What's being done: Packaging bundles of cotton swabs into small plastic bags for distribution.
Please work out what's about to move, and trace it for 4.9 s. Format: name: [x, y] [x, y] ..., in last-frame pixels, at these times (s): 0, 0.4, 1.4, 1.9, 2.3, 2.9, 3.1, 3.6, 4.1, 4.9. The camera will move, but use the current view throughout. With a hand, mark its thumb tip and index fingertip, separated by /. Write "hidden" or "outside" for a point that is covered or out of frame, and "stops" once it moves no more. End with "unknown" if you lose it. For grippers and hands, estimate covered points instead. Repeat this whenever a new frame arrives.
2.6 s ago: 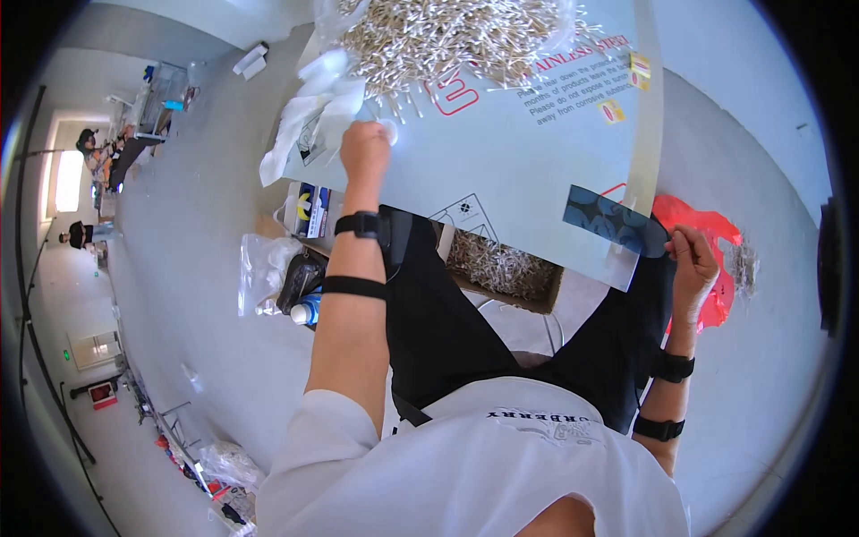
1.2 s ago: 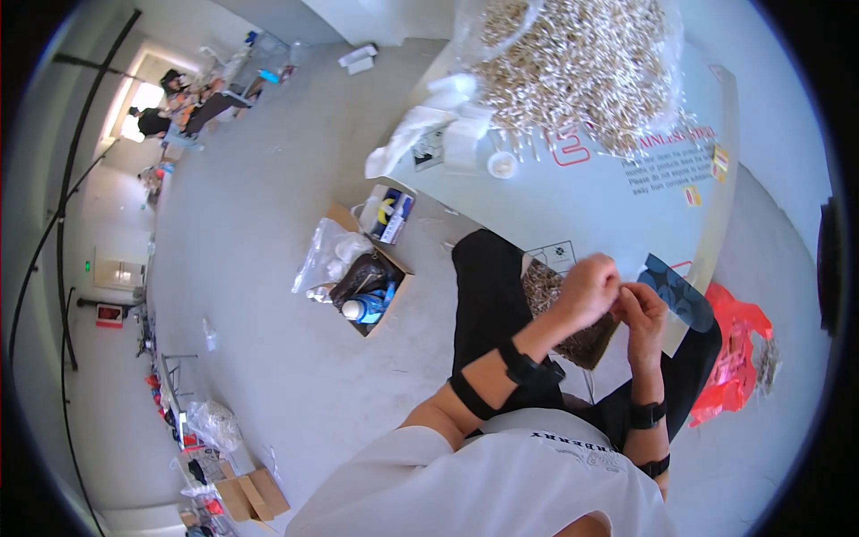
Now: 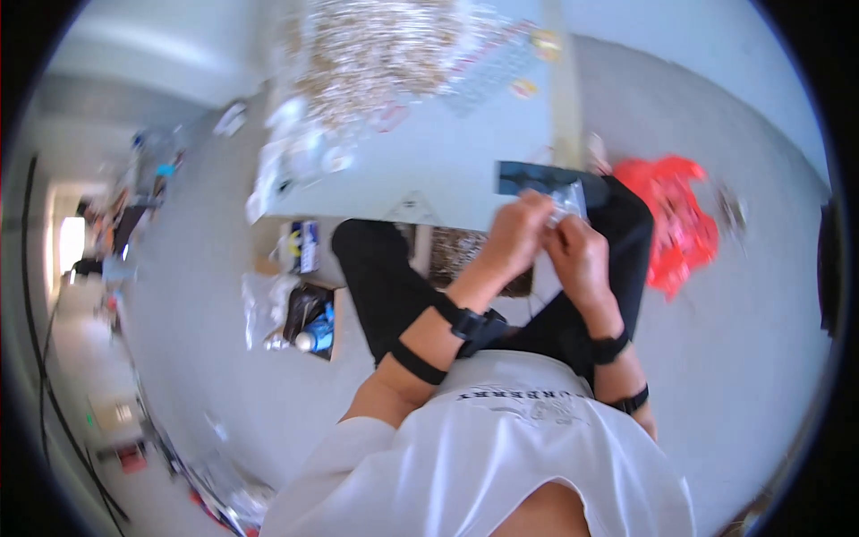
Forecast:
small clear plastic bag: [568, 201] [629, 159] [625, 187] [619, 189] [622, 190] [622, 194] [623, 195] [625, 187] [598, 189] [591, 183]
left hand: [539, 219]/[548, 212] [594, 163]/[598, 161] [596, 173]/[609, 178] [596, 171]/[605, 176] [599, 172]/[609, 178] [597, 172]/[606, 180] [596, 172]/[607, 180] [594, 176]/[597, 173] [567, 174]/[565, 170] [412, 100]/[429, 73]
right hand: [553, 233]/[562, 240] [612, 188]/[604, 189] [609, 199]/[603, 201] [605, 203]/[600, 205] [611, 202]/[605, 204] [606, 203]/[602, 206] [609, 205]/[603, 208] [592, 201]/[589, 205] [559, 207]/[564, 216] [441, 109]/[451, 78]

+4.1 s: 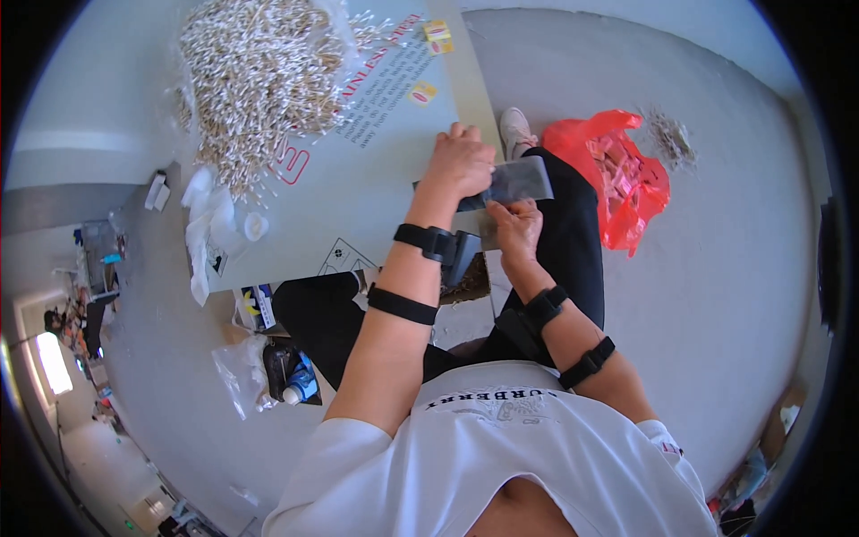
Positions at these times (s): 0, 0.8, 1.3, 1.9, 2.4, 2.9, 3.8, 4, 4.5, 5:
bunch of cotton swabs: hidden [326, 120] [325, 114] [363, 153] [375, 175] [393, 198] [393, 218] [395, 217] [398, 207] [395, 206]
left hand: [486, 170]/[483, 165] [309, 139]/[319, 105] [311, 134]/[318, 98] [360, 183]/[355, 155] [349, 196]/[345, 178] [348, 197]/[350, 178] [357, 190]/[354, 185] [371, 191]/[370, 185] [383, 198]/[383, 191] [383, 227]/[376, 202]
right hand: [486, 206]/[494, 212] [340, 140]/[342, 104] [348, 124]/[344, 114] [407, 168]/[396, 146] [417, 161]/[416, 156] [420, 192]/[417, 181] [416, 219]/[417, 213] [418, 222]/[417, 211] [420, 224]/[414, 199] [436, 208]/[433, 197]

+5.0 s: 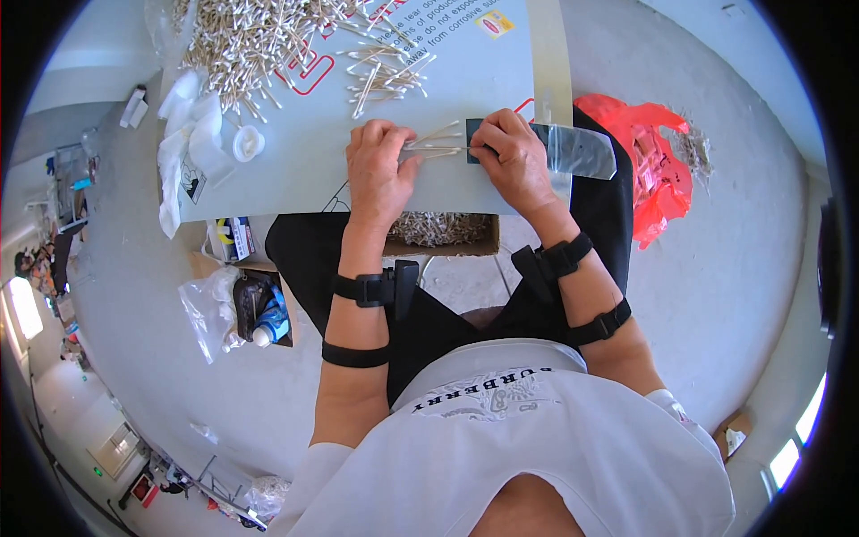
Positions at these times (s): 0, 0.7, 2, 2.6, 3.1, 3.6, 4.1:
left hand: [410, 164]/[409, 133] [405, 133]/[405, 127] [370, 116]/[350, 104] [362, 89]/[355, 92] [385, 117]/[369, 96] [420, 119]/[417, 106] [367, 91]/[363, 79]
right hand: [479, 155]/[479, 141] [470, 160]/[465, 139] [449, 123]/[454, 96] [446, 61]/[443, 51] [453, 98]/[450, 80] [460, 73]/[458, 60] [449, 65]/[458, 68]

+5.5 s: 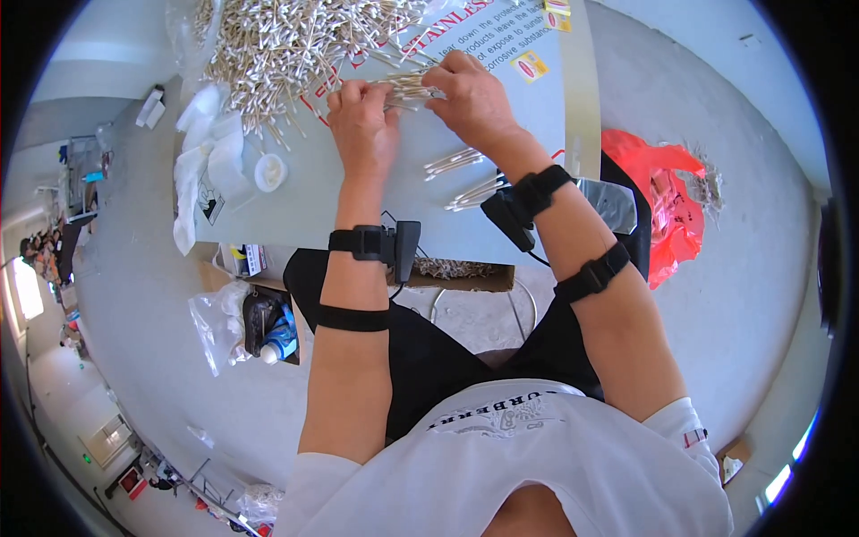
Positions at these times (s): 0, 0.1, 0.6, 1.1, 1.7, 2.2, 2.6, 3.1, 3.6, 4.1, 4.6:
bunch of cotton swabs: [474, 195] [474, 195] [474, 195] [474, 195] [474, 195] [474, 195] [474, 195] [479, 178] [508, 179] [508, 185] [513, 191]
left hand: [388, 114]/[386, 82] [403, 113]/[392, 79] [405, 107]/[385, 71] [396, 109]/[396, 106] [428, 128]/[403, 90] [434, 119]/[394, 82] [400, 118]/[368, 83] [479, 184]/[454, 131] [514, 196]/[504, 142] [510, 196]/[501, 145] [517, 214]/[496, 153]
right hand: [433, 96]/[434, 86] [428, 91]/[426, 86] [465, 96]/[471, 96] [469, 133]/[472, 130] [439, 88]/[444, 82] [454, 84]/[457, 85] [475, 120]/[483, 121] [500, 253]/[510, 246] [539, 157]/[543, 132] [525, 171]/[519, 158] [543, 176]/[540, 156]

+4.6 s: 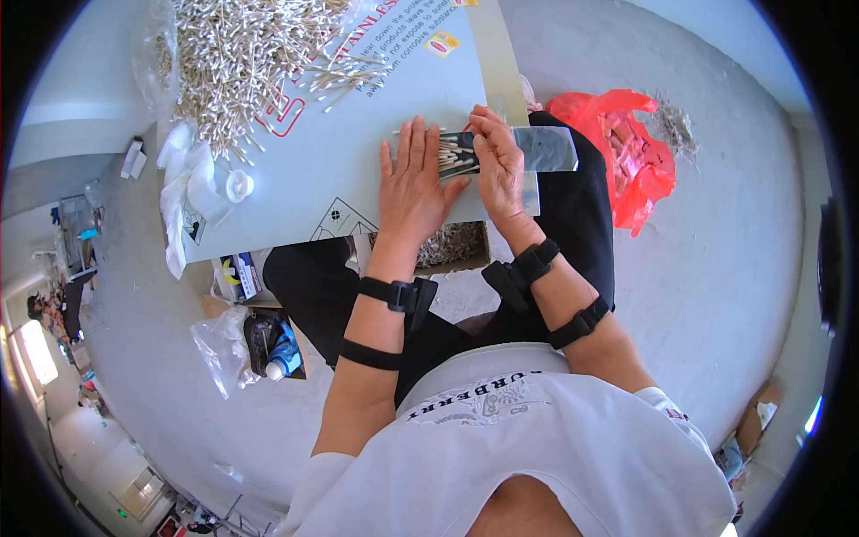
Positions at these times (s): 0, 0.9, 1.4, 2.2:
left hand: [464, 181]/[430, 128] [444, 167]/[426, 121] [446, 176]/[430, 137] [470, 192]/[433, 140]
right hand: [478, 138]/[470, 120] [472, 126]/[469, 115] [464, 158]/[465, 152] [473, 162]/[474, 158]

